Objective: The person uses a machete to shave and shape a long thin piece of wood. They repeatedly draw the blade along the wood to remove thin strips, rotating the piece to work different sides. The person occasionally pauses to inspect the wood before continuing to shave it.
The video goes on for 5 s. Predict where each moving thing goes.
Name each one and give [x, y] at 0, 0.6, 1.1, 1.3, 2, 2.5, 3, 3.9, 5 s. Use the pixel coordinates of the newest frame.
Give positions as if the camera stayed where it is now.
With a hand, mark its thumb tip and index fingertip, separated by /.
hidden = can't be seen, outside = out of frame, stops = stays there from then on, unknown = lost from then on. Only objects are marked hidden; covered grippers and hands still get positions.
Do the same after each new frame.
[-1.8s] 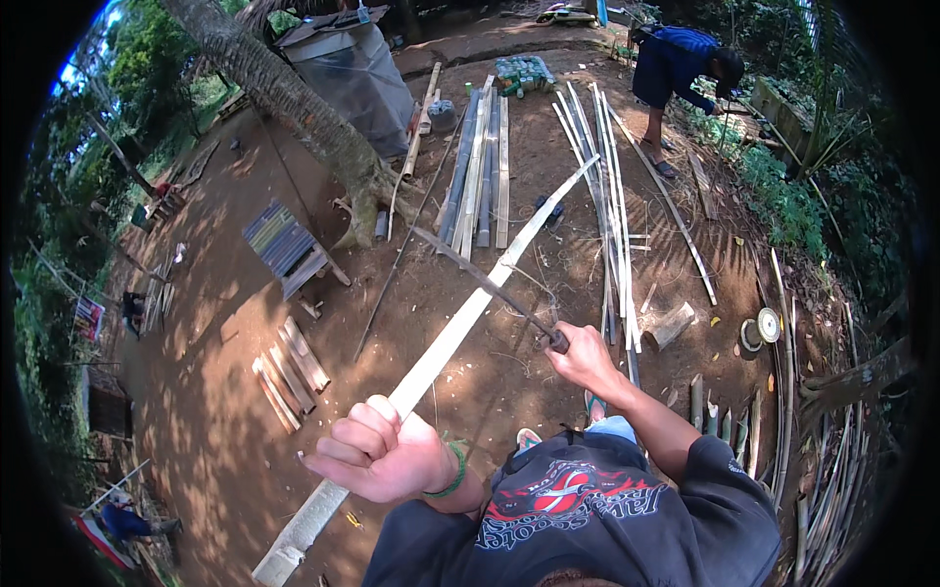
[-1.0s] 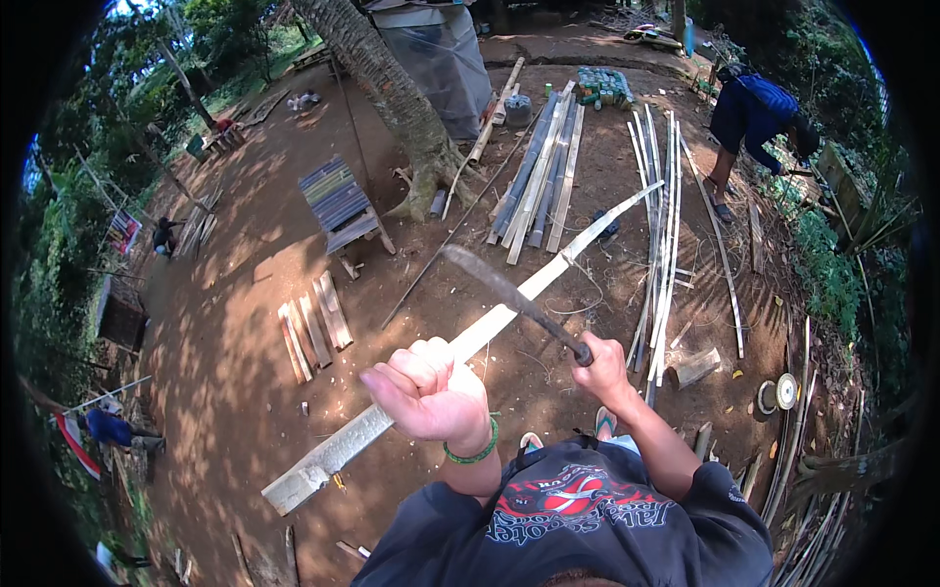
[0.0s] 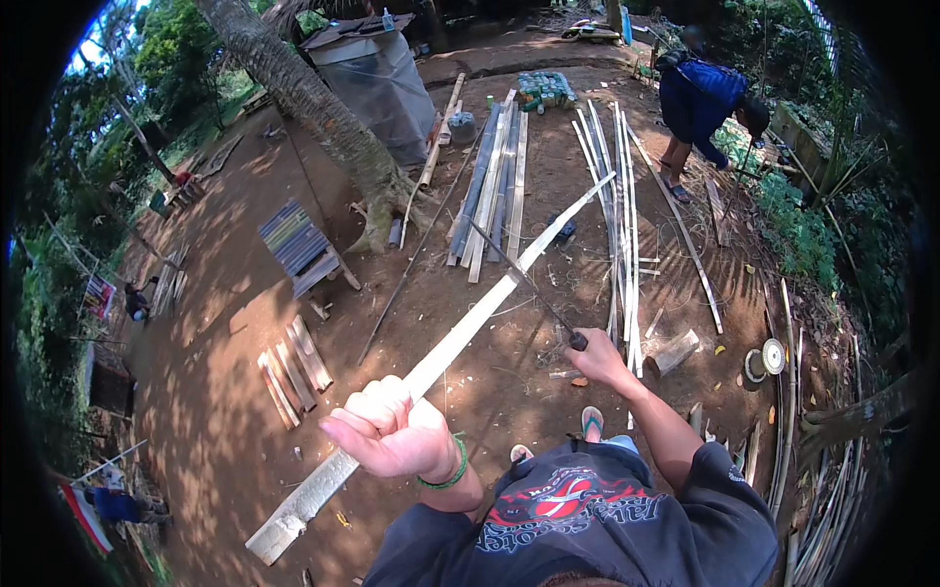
long thin bamboo strip: [463, 330] [483, 301] [487, 299] [483, 291] [426, 367] [403, 430] [478, 512] [471, 546] [399, 538]
machete with dark blade: [532, 288] [524, 286] [598, 280] [579, 293] [525, 278] [487, 283] [531, 387] [416, 524] [556, 403]
left hand: [314, 424]/[371, 437] [351, 364]/[379, 382] [328, 378]/[375, 398] [315, 428]/[373, 399] [273, 526]/[308, 475] outside/[313, 568] outside outside outside
right hand: [564, 349]/[577, 350] [550, 341]/[557, 343] [593, 318]/[596, 322] [576, 342]/[588, 351] [532, 285]/[507, 312] [470, 330]/[474, 335] [553, 455]/[559, 446] [505, 563]/[527, 556] [573, 445]/[579, 460]

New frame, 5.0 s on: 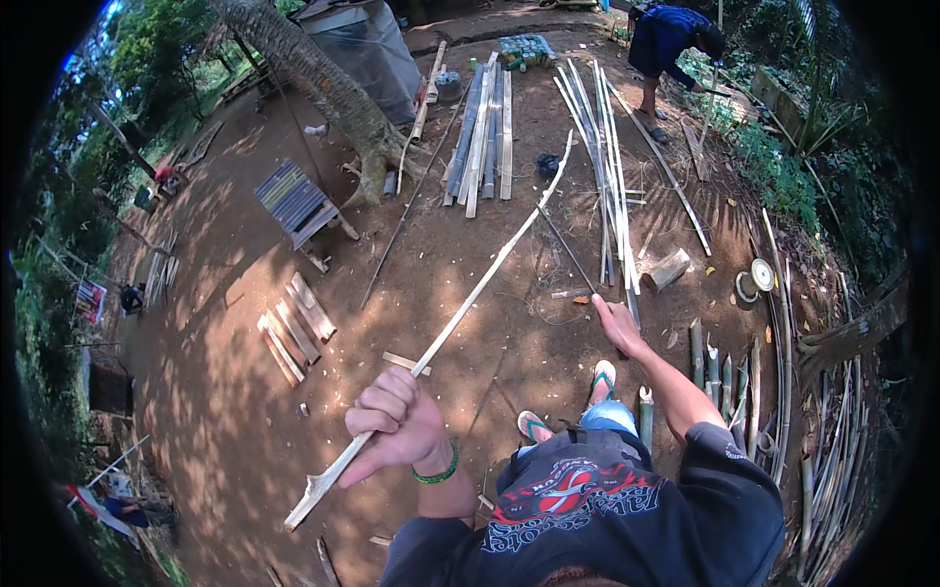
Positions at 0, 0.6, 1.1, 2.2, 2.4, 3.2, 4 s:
long thin bamboo strip: [464, 308] [465, 282] [451, 287] [483, 277] [481, 268] [459, 282] [493, 246]
machete with dark blade: [573, 260] [451, 255] [379, 309] [559, 239] [495, 262] [475, 296] [513, 235]
left hand: [337, 487]/[392, 429] [358, 479]/[384, 409] [300, 471]/[364, 428] [307, 470]/[370, 443] [316, 478]/[371, 435] [314, 440]/[359, 437] [398, 434]/[426, 403]
right hand: [595, 296]/[602, 321] [517, 338]/[524, 355] [478, 369]/[497, 385] [579, 272]/[588, 302] [542, 302]/[559, 323] [528, 312]/[548, 314] [558, 267]/[576, 284]

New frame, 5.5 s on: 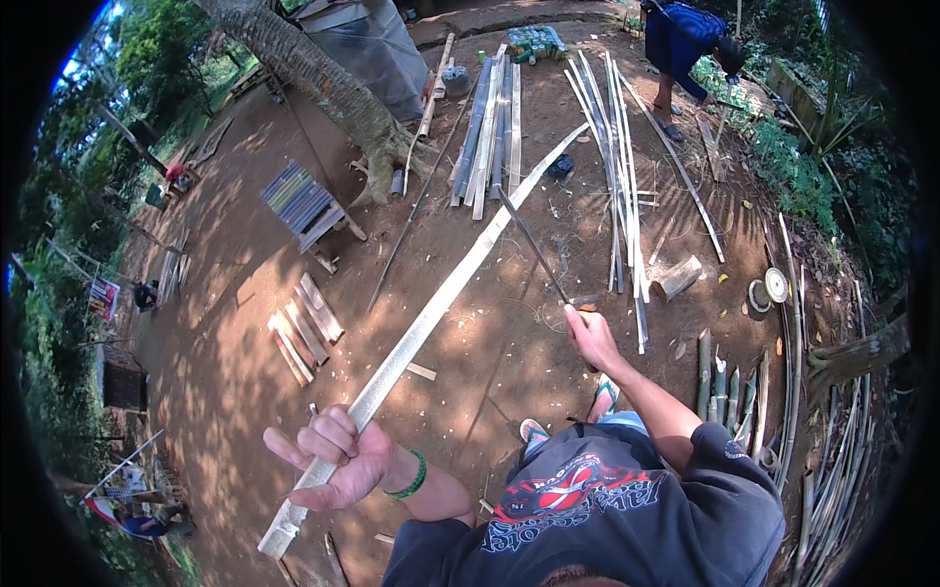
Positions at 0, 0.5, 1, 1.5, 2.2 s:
long thin bamboo strip: [435, 310] [385, 281] [348, 298] [343, 398] [586, 465]
machete with dark blade: [538, 254] [535, 289] [542, 320] [525, 318] [581, 401]
left hand: [284, 505]/[324, 468] [224, 428]/[244, 391] [227, 415]/[242, 389] [303, 503]/[295, 429] [536, 581]/[533, 551]
right hand: [567, 311]/[577, 336] [570, 341]/[579, 365] [573, 379]/[582, 402] [562, 395]/[567, 422] [571, 486]/[556, 493]

